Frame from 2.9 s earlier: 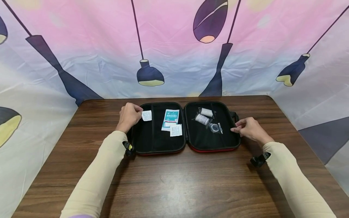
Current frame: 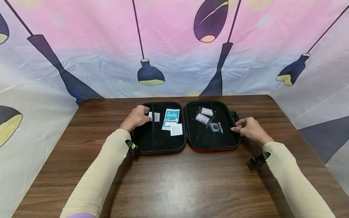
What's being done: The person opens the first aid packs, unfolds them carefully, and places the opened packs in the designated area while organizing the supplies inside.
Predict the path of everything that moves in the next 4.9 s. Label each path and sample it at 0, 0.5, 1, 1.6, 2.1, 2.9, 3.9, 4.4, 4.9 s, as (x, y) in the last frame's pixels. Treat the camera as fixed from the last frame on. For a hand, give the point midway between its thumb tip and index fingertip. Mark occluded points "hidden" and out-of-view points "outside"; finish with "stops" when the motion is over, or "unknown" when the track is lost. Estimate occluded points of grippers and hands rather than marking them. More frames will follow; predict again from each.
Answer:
small white wipe packet: (176, 130) (176, 130) (176, 130) (176, 130) (176, 129) (159, 122) (147, 124) (154, 126) (155, 126)
left hand: (145, 113) (145, 116) (160, 123) (168, 128) (167, 126) (149, 117) (137, 118) (144, 120) (144, 120)

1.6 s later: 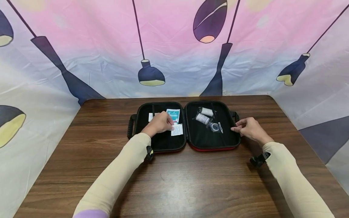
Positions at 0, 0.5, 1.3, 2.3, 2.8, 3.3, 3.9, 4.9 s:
small white wipe packet: (177, 130) (176, 129) (159, 122) (147, 124) (154, 125) (155, 126) stops
left hand: (169, 128) (167, 126) (149, 117) (137, 118) (145, 120) (144, 120) (155, 115) (165, 123)

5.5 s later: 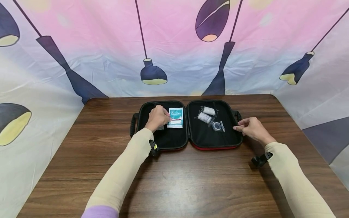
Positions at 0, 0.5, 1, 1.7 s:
teal and white sachet: (175, 117) (168, 115) (150, 121) (144, 129)
left hand: (166, 118) (158, 115) (139, 121) (132, 129)

